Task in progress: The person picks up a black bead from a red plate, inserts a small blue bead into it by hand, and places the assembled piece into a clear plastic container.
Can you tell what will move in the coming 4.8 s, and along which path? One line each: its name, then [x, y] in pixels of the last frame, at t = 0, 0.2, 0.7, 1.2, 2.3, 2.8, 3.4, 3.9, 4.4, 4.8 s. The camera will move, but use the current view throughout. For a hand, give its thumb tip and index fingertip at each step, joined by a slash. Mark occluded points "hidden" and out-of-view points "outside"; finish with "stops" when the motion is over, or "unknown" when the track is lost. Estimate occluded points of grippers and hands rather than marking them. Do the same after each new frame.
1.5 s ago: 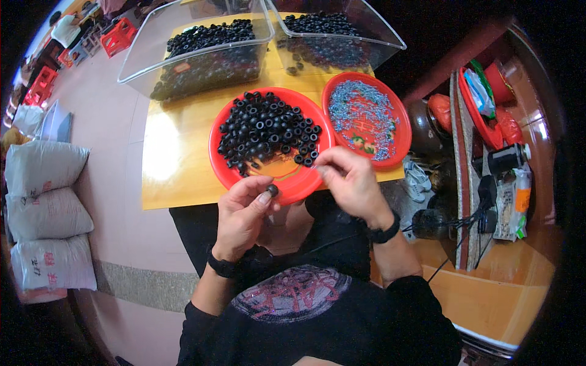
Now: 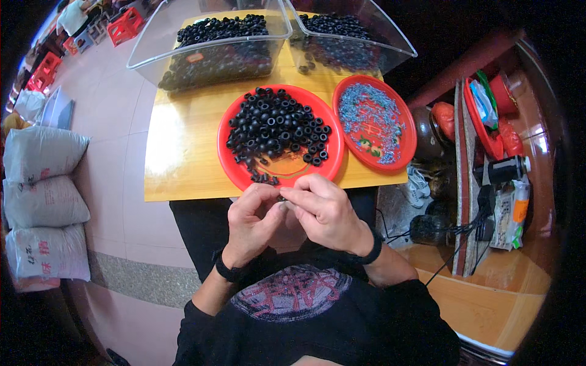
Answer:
round black hollow bead: [281, 199] [274, 197] [257, 192] [265, 193] [277, 194] [275, 194] [276, 196] [277, 199] [278, 203] [280, 205]
small black plastic insert: hidden hidden hidden [282, 179] [291, 185] [289, 190] [284, 195] [284, 198] [285, 202] [286, 205]
left hand: [282, 205]/[279, 195] [280, 203]/[279, 193] [256, 197]/[255, 186] [264, 200]/[262, 186] [277, 199]/[276, 185] [271, 200]/[272, 186] [274, 204]/[275, 188] [276, 207]/[276, 192] [273, 208]/[275, 198] [275, 214]/[276, 202]
right hand: [295, 205]/[289, 194] [292, 211]/[284, 197] [284, 183]/[281, 172] [290, 181]/[284, 172] [292, 187]/[290, 182] [293, 191]/[291, 184] [294, 197]/[289, 189] [296, 200]/[294, 193] [294, 202]/[290, 197] [290, 206]/[286, 205]

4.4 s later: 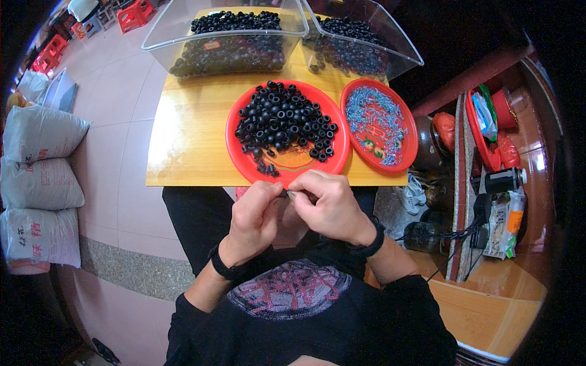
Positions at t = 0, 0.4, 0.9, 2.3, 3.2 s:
left hand: [277, 199]/[281, 188] [279, 205]/[281, 193] [281, 209]/[283, 196] [282, 201]/[281, 191] [282, 208]/[281, 200]
right hand: [299, 194]/[295, 189] [295, 198]/[291, 196] [300, 208]/[297, 201] [305, 197]/[301, 193] [305, 203]/[298, 201]

